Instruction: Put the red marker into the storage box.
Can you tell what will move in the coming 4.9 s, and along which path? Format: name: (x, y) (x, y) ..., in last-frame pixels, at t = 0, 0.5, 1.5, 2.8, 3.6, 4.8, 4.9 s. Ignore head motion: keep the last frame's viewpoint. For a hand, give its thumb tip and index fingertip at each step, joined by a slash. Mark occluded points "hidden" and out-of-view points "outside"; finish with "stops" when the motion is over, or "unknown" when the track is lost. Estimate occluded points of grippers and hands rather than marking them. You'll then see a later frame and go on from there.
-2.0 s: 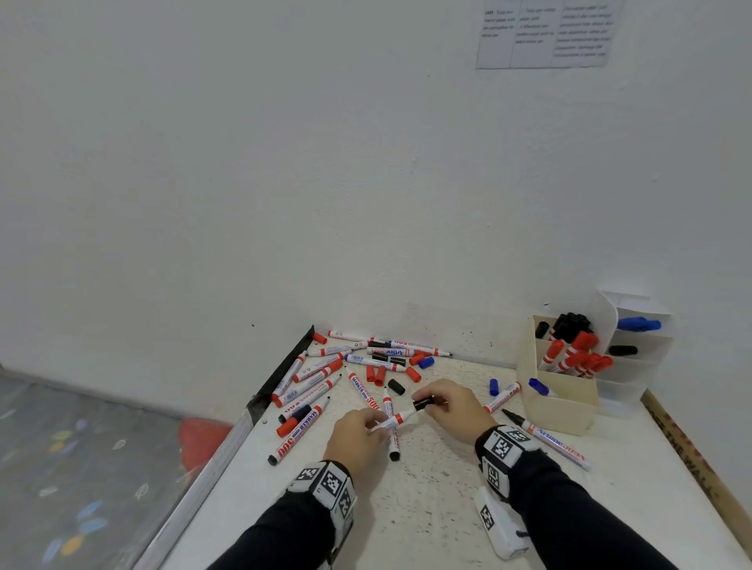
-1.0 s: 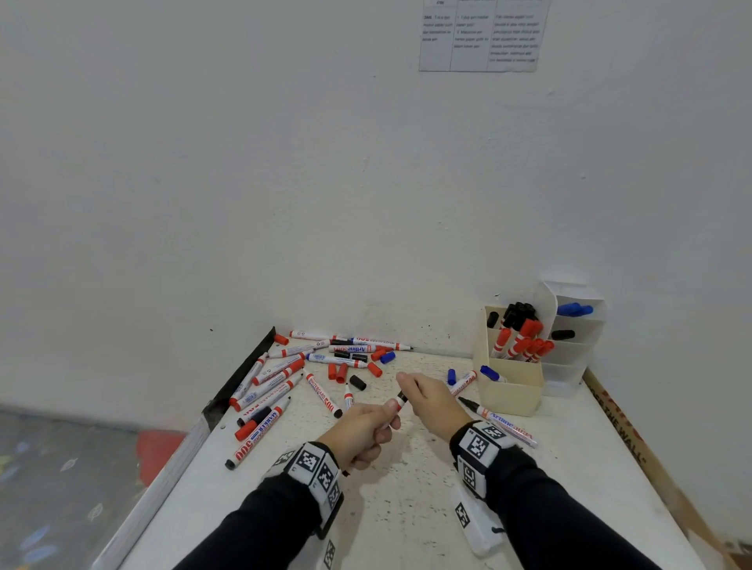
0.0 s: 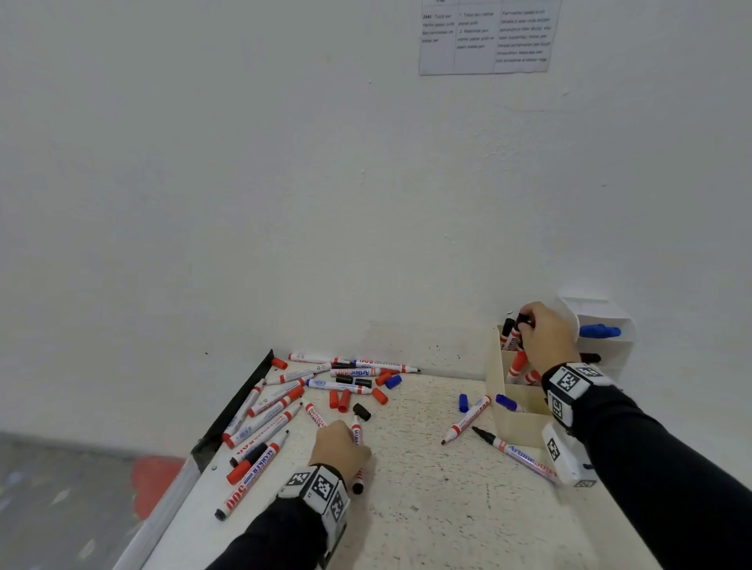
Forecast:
white marker with black end: (357, 454) (344, 441) (311, 429) (373, 459) (426, 414) (543, 328) (533, 325)
black marker cap: (362, 411) (362, 411) (370, 388) (398, 434) (463, 404) (574, 303) (558, 299)
white marker with black end: (316, 416) (316, 416) (316, 416) (316, 416) (351, 439) (387, 422) (389, 423)
left hand: (364, 443)/(353, 435) (346, 431)/(342, 424) (317, 434)/(316, 421) (363, 419)/(379, 449) (349, 450)/(337, 432) (393, 435)/(383, 411) (394, 438)/(384, 413)
right hand: (523, 320)/(521, 314) (483, 340)/(497, 324) (369, 392)/(363, 382) (394, 409)/(406, 437) (462, 396)/(458, 396) (577, 302)/(570, 291) (562, 300)/(555, 290)

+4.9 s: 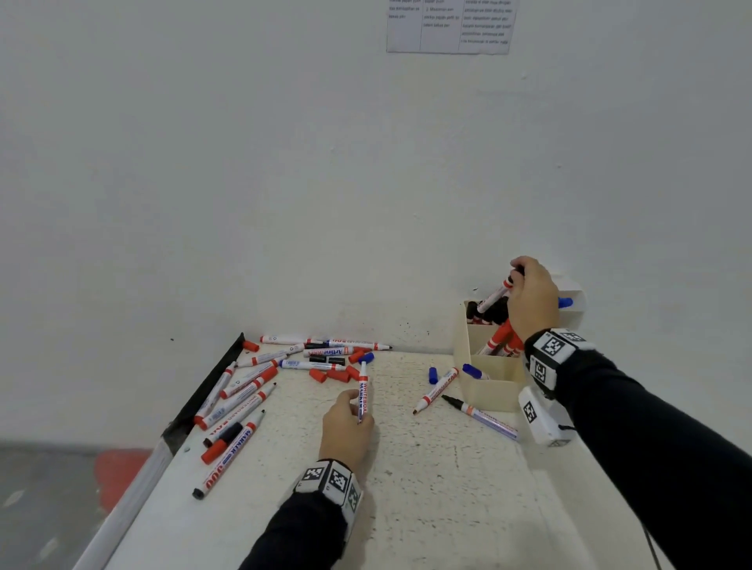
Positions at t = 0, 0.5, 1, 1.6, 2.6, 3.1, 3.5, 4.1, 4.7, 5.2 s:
white marker with black end: (496, 295) (479, 312) hidden hidden hidden hidden hidden hidden hidden hidden
black marker cap: (518, 271) (483, 306) hidden hidden hidden hidden hidden hidden hidden hidden
white marker with black end: (363, 395) (362, 392) (350, 389) (320, 389) (350, 385) (370, 386) (375, 394) (387, 392) (484, 326) (486, 307)
black marker cap: (336, 360) (336, 360) (336, 360) (336, 360) (376, 356) (402, 363) (400, 374) (402, 366) (512, 302) (500, 290)
left hand: (368, 409)/(358, 387) (368, 405)/(356, 383) (356, 402)/(346, 383) (333, 399)/(314, 379) (337, 415)/(341, 380) (346, 410)/(361, 381) (356, 408)/(370, 385) (386, 388)/(397, 412) (428, 415)/(430, 393) (409, 408)/(410, 401)
right hand: (522, 273)/(515, 264) (481, 305)/(480, 305) (462, 325)/(478, 302) (346, 360)/(336, 348) (377, 363)/(367, 353) (401, 371)/(390, 358) (396, 378)/(388, 367) (386, 357)/(402, 380) (502, 298)/(501, 299) (498, 292)/(494, 284)

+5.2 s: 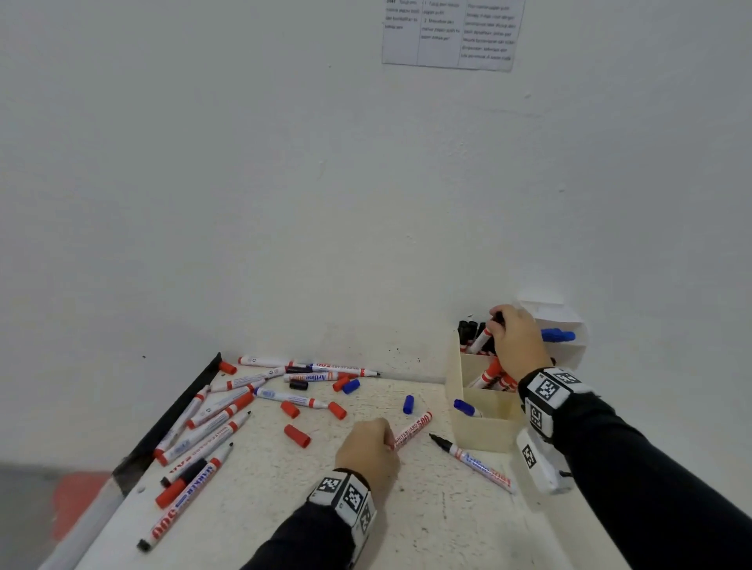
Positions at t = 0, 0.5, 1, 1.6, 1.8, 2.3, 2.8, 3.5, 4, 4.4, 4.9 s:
white marker with black end: (481, 340) (472, 336) (476, 324) (472, 315) (477, 326) hidden hidden hidden hidden hidden hidden
black marker cap: (497, 320) (477, 314) (495, 282) (501, 290) (498, 294) hidden hidden hidden hidden hidden hidden
red marker with white barrel: (410, 433) (333, 406) (320, 396) (307, 418) (306, 417) (297, 416) (227, 440) (314, 446) (327, 449) (338, 471) (329, 464)
red marker cap: (297, 436) (297, 436) (297, 436) (297, 436) (297, 436) (297, 436) (294, 417) (356, 422) (355, 434) (358, 436) (362, 439)
left hand: (394, 446)/(396, 439) (345, 370)/(338, 360) (337, 401)/(326, 372) (325, 419)/(313, 400) (323, 421)/(311, 399) (312, 416)/(302, 398) (252, 441)/(248, 415) (326, 437)/(332, 420) (331, 434)/(342, 423) (359, 461)/(352, 442) (357, 445)/(350, 443)
right hand: (494, 322)/(490, 312) (481, 322)/(480, 310) (490, 284)/(493, 277) (500, 288)/(507, 280) (493, 297)/(500, 287) (450, 343)/(466, 324) (315, 422)/(305, 402) (371, 423)/(353, 415) (373, 426)/(362, 418) (367, 410)/(368, 433) (355, 411)/(365, 422)

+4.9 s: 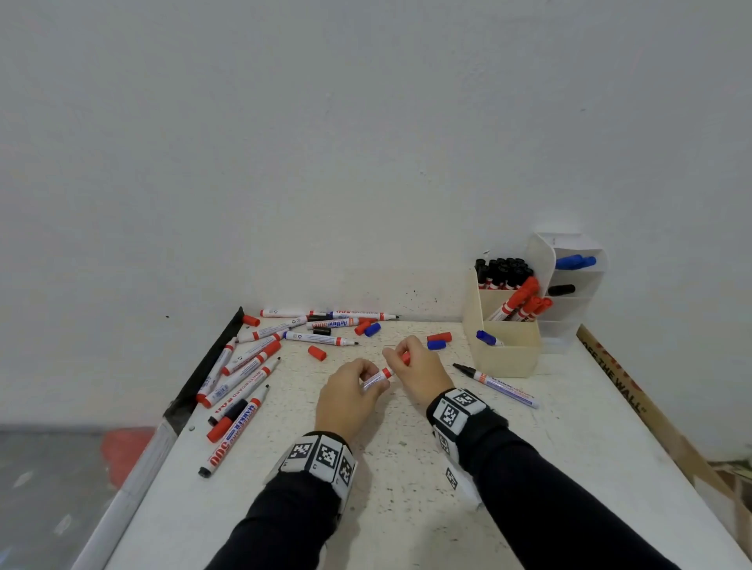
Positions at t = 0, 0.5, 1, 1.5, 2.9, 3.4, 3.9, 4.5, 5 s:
red marker with white barrel: (377, 378) (383, 380) (386, 376) (377, 374) (518, 277) (490, 289) hidden hidden hidden
red marker cap: (403, 358) (386, 374) (387, 379) (387, 384) (555, 258) hidden hidden hidden hidden
white marker with black end: (234, 431) (234, 431) (234, 431) (234, 431) (310, 397) (298, 393) (194, 404) (257, 409) (334, 380)
black marker cap: (236, 410) (236, 410) (236, 410) (236, 410) (236, 410) (236, 410) (237, 411) (336, 367) (388, 343)
left hand: (388, 376)/(381, 375) (393, 371)/(384, 394) (389, 363)/(387, 398) (382, 375)/(389, 378) (313, 404)/(302, 388) (305, 401)/(295, 386) (189, 404)/(195, 408) (255, 403)/(251, 375) (321, 388)/(332, 367)
right hand: (383, 347)/(392, 357) (394, 341)/(399, 373) (385, 342)/(394, 370) (380, 341)/(390, 363) (542, 252)/(537, 246) (497, 292)/(493, 291) (260, 419)/(228, 402) (330, 367)/(321, 352) (387, 343)/(376, 334)

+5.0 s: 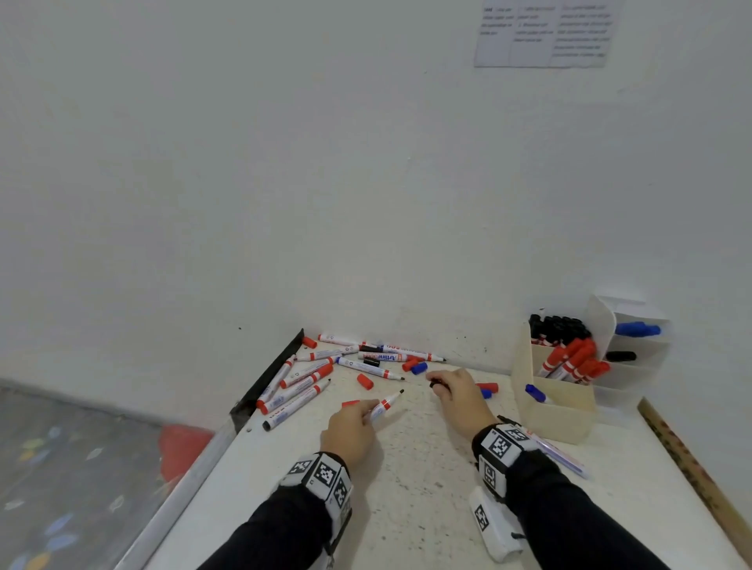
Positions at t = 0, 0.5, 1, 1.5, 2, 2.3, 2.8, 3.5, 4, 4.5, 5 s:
white marker with black end: (381, 409) (410, 415) (419, 422) (462, 422) (594, 342) (578, 317) (555, 318) (552, 314) (564, 293) (567, 291) (557, 309)
black marker cap: (435, 383) (435, 406) (433, 409) (476, 389) (628, 315) (601, 302) (570, 293) (564, 287) (586, 261) (593, 265) (566, 294)
white marker with long black nib: (549, 449) (549, 449) (549, 449) (552, 449) (556, 449) (553, 449) (516, 437) (480, 383) (450, 399) (445, 406) (439, 403)
left hand: (367, 414)/(380, 397) (389, 417)/(409, 394) (425, 418)/(426, 437) (446, 409)/(454, 410) (535, 457)/(546, 432) (521, 466)/(537, 438) (497, 440)/(508, 426) (477, 367)/(469, 363) (454, 363)/(451, 360) (450, 370)/(444, 365) (449, 367)/(443, 362)
right hand: (435, 382)/(425, 372) (437, 412)/(426, 396) (430, 383)/(441, 413) (473, 372)/(472, 387) (627, 311)/(619, 305) (600, 299)/(594, 291) (568, 291)/(565, 286) (563, 287)/(562, 283) (581, 264)/(584, 256) (588, 269)/(586, 262) (566, 294)/(569, 288)

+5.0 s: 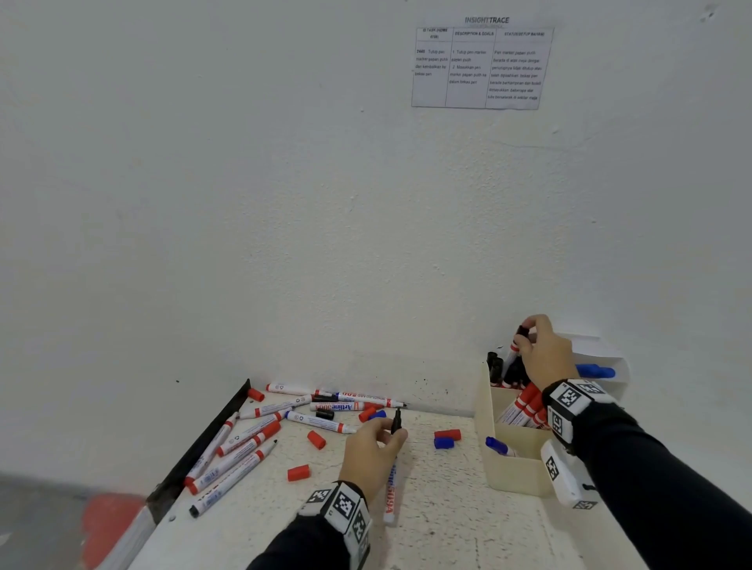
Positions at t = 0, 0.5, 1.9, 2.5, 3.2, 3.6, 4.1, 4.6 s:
white marker with black end: (512, 355) (512, 361) (500, 368) hidden hidden hidden hidden hidden
black marker cap: (522, 334) (520, 340) (509, 339) (493, 364) hidden hidden hidden hidden
white marker with long black nib: (392, 469) (382, 477) (390, 478) (374, 436) (267, 430) (274, 423) (278, 427) (310, 438)
black marker cap: (323, 398) (323, 398) (323, 398) (323, 398) (322, 398) (338, 393) (360, 387) (382, 381)
left hand: (403, 423)/(398, 416) (393, 431)/(389, 421) (400, 432)/(396, 422) (377, 429)/(384, 426) (276, 430)/(279, 416) (283, 425)/(284, 413) (292, 429)/(287, 412) (319, 439)/(317, 422)
right hand: (521, 335)/(524, 328) (509, 343)/(526, 335) (509, 345)/(509, 323) (497, 375)/(491, 356) (325, 406)/(320, 396) (317, 408)/(319, 400) (339, 415)/(332, 405) (377, 381)/(373, 373)

